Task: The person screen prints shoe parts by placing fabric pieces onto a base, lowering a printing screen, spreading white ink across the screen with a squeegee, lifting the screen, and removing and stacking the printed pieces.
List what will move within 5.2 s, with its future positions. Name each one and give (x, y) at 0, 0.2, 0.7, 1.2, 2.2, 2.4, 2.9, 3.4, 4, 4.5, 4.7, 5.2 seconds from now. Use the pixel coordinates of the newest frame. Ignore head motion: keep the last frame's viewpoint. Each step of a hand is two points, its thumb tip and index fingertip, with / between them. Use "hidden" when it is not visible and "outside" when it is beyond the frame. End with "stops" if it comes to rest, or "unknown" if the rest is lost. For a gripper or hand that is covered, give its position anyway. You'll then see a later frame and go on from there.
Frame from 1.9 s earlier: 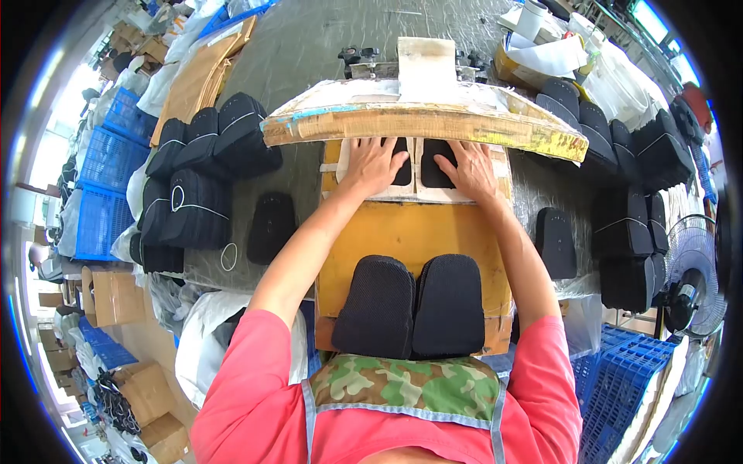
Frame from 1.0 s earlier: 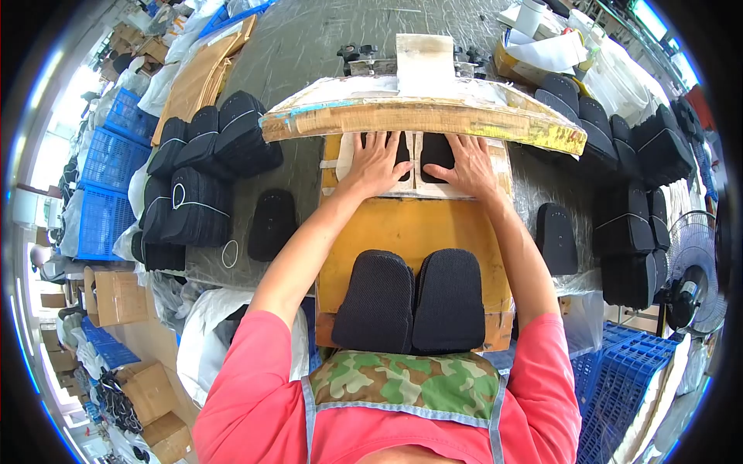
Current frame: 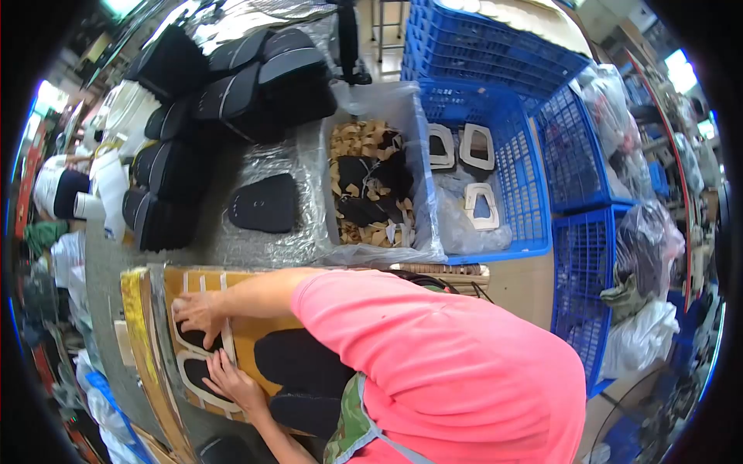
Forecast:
wooden printing screen frame: (151, 362) (151, 362) (151, 362) (157, 410) (197, 394) (197, 394) (194, 388) (195, 386) (183, 411) (163, 370) stops
flat wooden squeegee: (124, 342) (124, 342) (124, 342) (124, 342) (168, 389) (203, 397) (198, 353) (195, 359) (133, 335) stops
black fabric shoe piece: (197, 332) (196, 330) (200, 330) (203, 327) hidden hidden hidden hidden hidden (207, 318) (209, 316) (254, 191)
left hand: (234, 369)/(220, 351) (233, 369)/(221, 351) (227, 403)/(208, 390) outside (260, 428)/(250, 425) (261, 427)/(251, 425) (260, 427)/(251, 424) (262, 426)/(251, 424) (230, 456)/(216, 455) (212, 434)/(204, 428) (212, 394)/(199, 393) (209, 388)/(203, 389)
right hand: (210, 348)/(184, 332) (208, 348)/(184, 330) (209, 345)/(183, 329) (179, 278)/(167, 268) (170, 381)/(165, 381) (195, 382)/(192, 387) (192, 330)/(188, 341) (191, 334)/(186, 341) (117, 263)/(113, 262) (192, 311)/(185, 303) (194, 310)/(187, 306) (246, 183)/(224, 178)

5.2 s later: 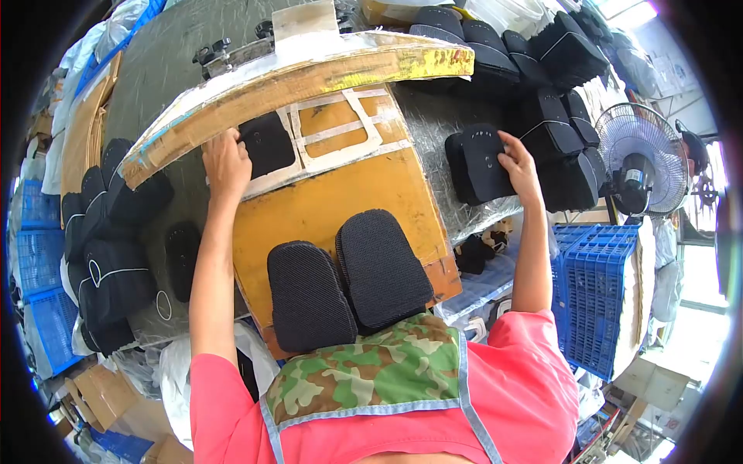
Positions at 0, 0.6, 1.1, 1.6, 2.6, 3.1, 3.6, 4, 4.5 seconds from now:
black fabric shoe piece: (265, 144) (167, 279) (185, 260) stops
black fabric shoe piece: (382, 267) (382, 267) (382, 267) (382, 267) (380, 272) (380, 268) (339, 123) (332, 129) (329, 127)
left hand: (238, 144)/(233, 136) (162, 288)/(157, 277) (173, 266)/(170, 252) (192, 234)/(173, 215) (207, 280)/(179, 265) (194, 219)/(170, 204) (194, 224)/(176, 207) (291, 294)/(286, 254) (291, 291)/(289, 273)
right hand: (497, 155)/(497, 132) (461, 149)/(469, 119) (449, 153)/(462, 123) (389, 254)/(371, 209) (382, 254)/(372, 220) (387, 247)/(383, 221) (339, 83)/(336, 71) (314, 122)/(318, 93) (308, 130)/(309, 96)

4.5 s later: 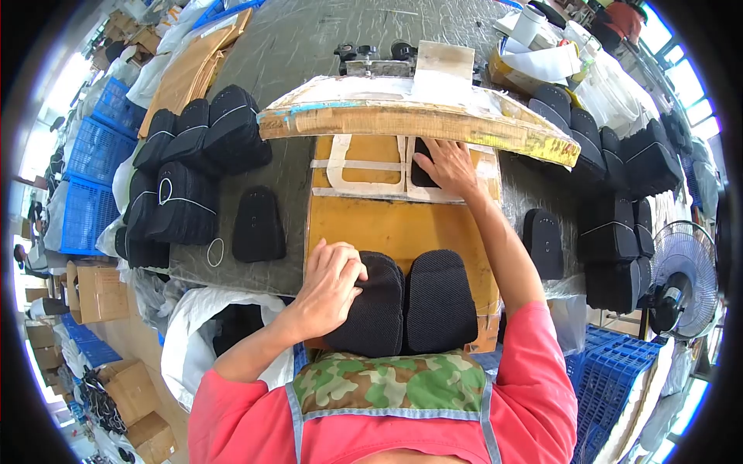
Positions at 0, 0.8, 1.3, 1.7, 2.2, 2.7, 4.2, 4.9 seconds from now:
wooden printing screen frame: (418, 114) (418, 114) (418, 114) (418, 114) (418, 114) (418, 114) (394, 148) (376, 149)
flat wooden squeegee: (443, 70) (443, 70) (443, 70) (443, 70) (443, 70) (443, 70) (445, 140) (365, 99)
black fabric shoe piece: (367, 302) (372, 158) (375, 159) (375, 160) (374, 161) (375, 159) hidden hidden
left hand: (353, 291)/(362, 276) (378, 145)/(367, 122) (386, 154)/(378, 125) (392, 155)/(390, 128) (390, 155)/(378, 130) (381, 153)/(380, 127) (320, 205)/(318, 203) (319, 207)/(318, 202)
right hand: (415, 160)/(424, 129) (416, 168)/(433, 128) (418, 165)/(434, 129) (419, 164)/(433, 129) (422, 161)/(438, 132) (428, 158)/(438, 132) (460, 142)/(453, 138) (379, 105)/(374, 101)

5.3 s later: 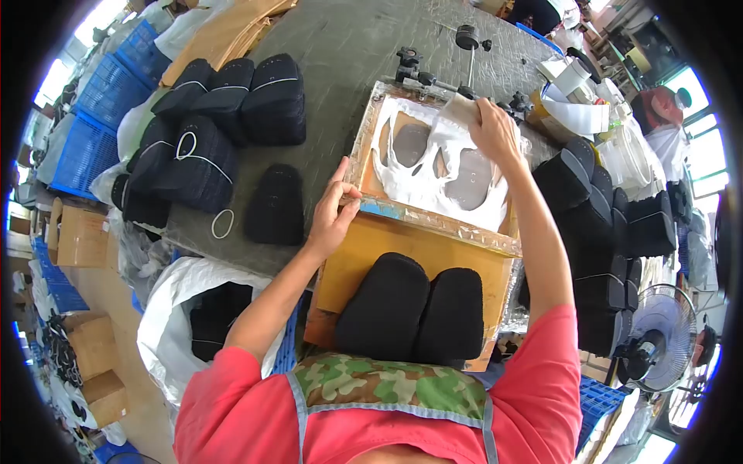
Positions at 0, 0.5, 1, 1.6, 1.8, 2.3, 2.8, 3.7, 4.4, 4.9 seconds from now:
wooden printing screen frame: (437, 166) (484, 137) (471, 137) stops
flat wooden squeegee: (461, 114) (479, 93) stops
black fabric shoe piece: hidden (482, 188) (468, 189) (545, 284) (544, 282) (541, 272) (548, 281) stops
black fabric shoe piece: hidden (423, 168) (411, 167) (409, 160) (339, 161) (262, 208) (282, 204) (273, 207) stops
black fabric shoe piece: (453, 314) (453, 314) (453, 314) (453, 314) (453, 314) (453, 314) (453, 314) (450, 320) (473, 190) (474, 192)
left hand: (353, 202)/(355, 197) (353, 101)/(365, 87) (392, 150)/(394, 136) (387, 150)/(385, 141) (325, 158)/(323, 141) (243, 211)/(248, 198) (267, 207)/(268, 190) (316, 185)/(306, 162) (374, 308)/(397, 273) (380, 306)/(398, 300)
right hand: (478, 121)/(477, 112) (525, 231)/(517, 227) (484, 176)/(489, 168) (560, 284)/(567, 268) (558, 281)/(566, 266) (527, 290)/(560, 271) (475, 309)/(486, 270) (464, 300)/(470, 283) (488, 157)/(496, 141) (461, 175)/(472, 156)

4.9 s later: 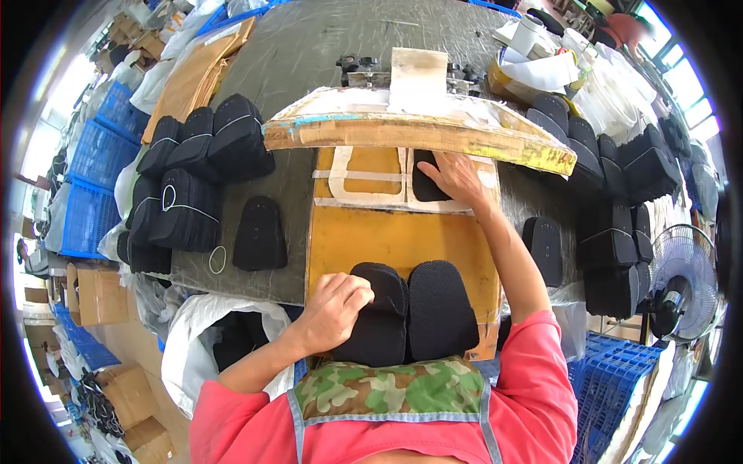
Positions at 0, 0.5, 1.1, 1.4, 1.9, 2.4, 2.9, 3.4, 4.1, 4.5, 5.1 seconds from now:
wooden printing screen frame: (418, 123) (418, 123) (418, 123) (418, 123) (418, 123) (418, 123) (418, 123) (408, 148) (385, 157) (383, 162) (392, 162)
flat wooden squeegee: (418, 77) (418, 77) (418, 77) (418, 77) (418, 77) (418, 77) (418, 77) (418, 77) (402, 175) (368, 147) (434, 186)
black fabric shoe piece: (371, 313) (371, 312) (351, 193) (373, 170) (375, 170) (376, 171) (377, 171) (369, 180) stops
left hand: (357, 307)/(370, 298) (358, 293)/(385, 271) (333, 178)/(341, 161) (375, 149)/(369, 132) (388, 168)/(378, 136) (393, 160)/(390, 135) (368, 151)/(367, 142) (269, 163)/(296, 142) (318, 218)/(323, 218) stops
right hand: (424, 162)/(432, 141) (414, 166)/(429, 138) (415, 174)/(428, 139) (424, 165)/(436, 140) (428, 162)/(438, 144) (428, 164)/(438, 143) (431, 164)/(440, 144) (532, 158)/(533, 146) (422, 173)/(414, 164) (392, 148)/(383, 139) (456, 184)/(447, 174)

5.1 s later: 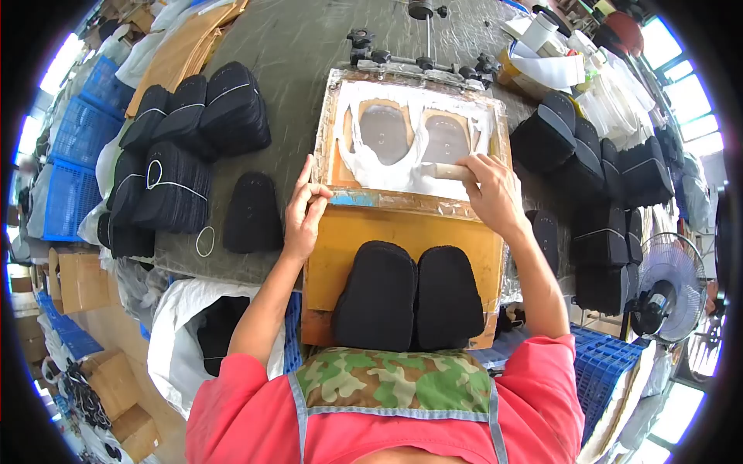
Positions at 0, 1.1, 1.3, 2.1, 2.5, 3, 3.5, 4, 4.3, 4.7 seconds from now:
wooden printing screen frame: (411, 144) (445, 109) (436, 101) stops
flat wooden squeegee: (447, 172) (440, 57) stops
black fabric shoe piece: hidden (448, 162) (448, 163) (535, 201) (548, 245) (537, 236) (530, 238) stops
black fabric shoe piece: (396, 161) (396, 161) (383, 152) (384, 146) (359, 150) (223, 225) (254, 210) stops
black fabric shoe piece: (449, 296) (449, 296) (449, 296) (449, 296) (449, 296) (449, 296) (449, 296) (441, 299) (449, 289) (477, 287)
left hand: (323, 198)/(327, 199) (293, 114)/(302, 102) (351, 134)/(352, 122) (361, 140)/(363, 128) (334, 142)/(325, 123) (207, 236)/(205, 223) (231, 216)/(239, 204) (281, 188)/(265, 167) (283, 191)/(270, 168) (323, 250)/(327, 219)
right hand: (470, 172)/(462, 161) (459, 147)/(467, 126) (459, 143)/(468, 128) (541, 193)/(549, 176) (558, 243)/(565, 227) (527, 257)/(560, 233) (492, 281)/(511, 234) (440, 289)/(444, 255) (448, 286)/(457, 251) (491, 258)/(488, 242)

